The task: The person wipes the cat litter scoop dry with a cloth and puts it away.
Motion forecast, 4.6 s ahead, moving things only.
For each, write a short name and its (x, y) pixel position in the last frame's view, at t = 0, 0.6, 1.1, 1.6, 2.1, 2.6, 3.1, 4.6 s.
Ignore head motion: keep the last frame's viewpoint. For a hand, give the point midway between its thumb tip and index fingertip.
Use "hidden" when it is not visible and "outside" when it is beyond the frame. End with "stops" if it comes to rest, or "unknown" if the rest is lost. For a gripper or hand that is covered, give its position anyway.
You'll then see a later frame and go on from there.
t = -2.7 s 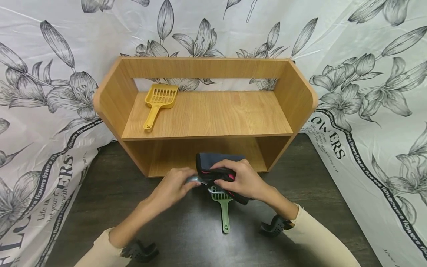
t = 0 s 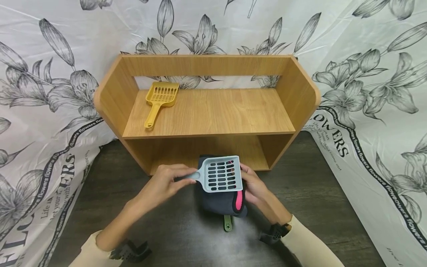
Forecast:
light blue litter scoop: (211, 175) (208, 174) (216, 175) (213, 176) (204, 173) (193, 160) (197, 160) (191, 158)
dark gray and pink cloth: (223, 197) (244, 184) (244, 185) (244, 185) (245, 186) (243, 190) (225, 194) (233, 183)
left hand: (194, 178) (190, 176) (199, 177) (196, 178) (186, 175) (175, 165) (181, 165) (176, 165)
right hand: (228, 168) (244, 164) unknown

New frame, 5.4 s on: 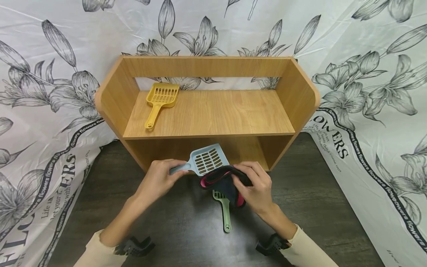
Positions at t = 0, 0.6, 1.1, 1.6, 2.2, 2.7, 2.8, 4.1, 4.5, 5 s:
light blue litter scoop: (199, 162) (191, 162) (180, 152) (172, 149) (170, 149) stops
green litter scoop: (223, 199) (223, 199) (223, 199) (223, 199) (223, 199) (223, 199) (223, 199) (223, 199) (223, 199) (230, 193)
dark gray and pink cloth: (226, 182) (241, 182) (244, 185) (245, 186) (245, 187) (245, 187) (246, 187) (254, 185) (263, 186) (271, 185)
left hand: (185, 169) (177, 170) (170, 162) (168, 156) (167, 157) (167, 159) (167, 159) (202, 181) (218, 192) (221, 198)
right hand: (232, 170) (247, 171) (250, 174) (251, 175) (250, 176) (251, 177) (251, 177) (261, 173) (270, 174) (276, 173)

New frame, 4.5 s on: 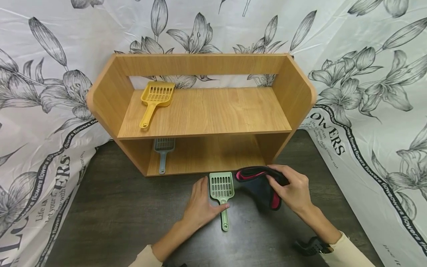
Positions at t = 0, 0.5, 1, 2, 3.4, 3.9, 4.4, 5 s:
dark gray and pink cloth: (260, 185) (268, 183) (266, 184) (264, 186) (243, 169) (232, 170) (243, 172) (225, 168)
left hand: (215, 191) (219, 197) (216, 198) (214, 198) (212, 197) (211, 192) (205, 192) (208, 192)
right hand: (267, 172) (273, 171) (272, 172) (270, 174) (249, 158) (236, 164) (247, 163) (233, 163)

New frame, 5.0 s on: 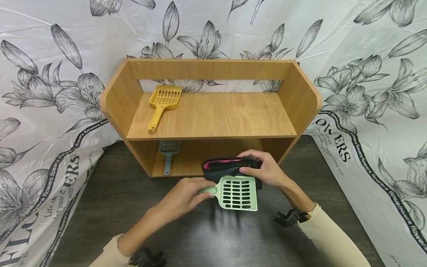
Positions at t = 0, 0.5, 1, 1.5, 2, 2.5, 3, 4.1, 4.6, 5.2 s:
green litter scoop: (228, 192) (217, 188) (215, 184) (217, 182) (213, 182) (218, 181) (220, 184) (207, 184) (208, 186) (198, 184)
dark gray and pink cloth: (230, 171) (247, 176) (246, 180) (230, 200) (243, 195) (234, 199) (224, 203) (251, 172) (226, 176) (220, 176)
left hand: (213, 194) (203, 190) (201, 187) (202, 186) (200, 186) (203, 185) (206, 186) (194, 186) stops
right hand: (238, 165) (249, 166) (245, 166) (234, 174) (243, 176) (239, 172) (234, 173) (255, 164) (222, 175) (215, 186)

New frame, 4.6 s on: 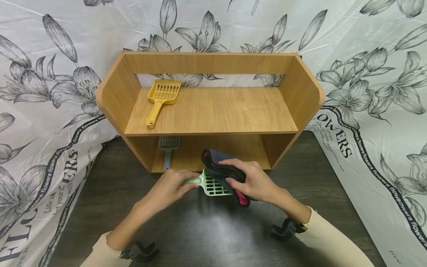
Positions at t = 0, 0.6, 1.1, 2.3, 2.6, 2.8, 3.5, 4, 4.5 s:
green litter scoop: (207, 182) (197, 181) (201, 183) (208, 179) (208, 178) (205, 175) (204, 163) stops
dark gray and pink cloth: (225, 173) (219, 173) (222, 174) (231, 176) (242, 176) (249, 178) (233, 197) (222, 200) (223, 193)
left hand: (197, 182) (194, 181) (194, 181) (195, 179) (193, 179) (191, 178) (190, 169) (194, 170) (194, 170)
right hand: (221, 172) (214, 183) (222, 177) (230, 177) (239, 174) (246, 169) (237, 179) (227, 181) (231, 174)

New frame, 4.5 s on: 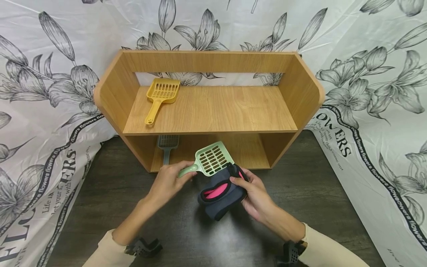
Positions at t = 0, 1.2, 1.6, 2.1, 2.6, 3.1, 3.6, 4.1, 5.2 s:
green litter scoop: (206, 161) (203, 157) (201, 160) (199, 162) (195, 155) (195, 148) (196, 145) stops
dark gray and pink cloth: (222, 192) (215, 188) (227, 176) (241, 175) (254, 181) (274, 181) (257, 192) (246, 189) (247, 190)
left hand: (193, 170) (192, 168) (190, 171) (187, 172) (186, 165) (188, 156) (192, 151) (193, 149) (198, 156)
right hand: (230, 173) (221, 171) (234, 163) (243, 163) (253, 173) (272, 175) (256, 188) (241, 197) (238, 202)

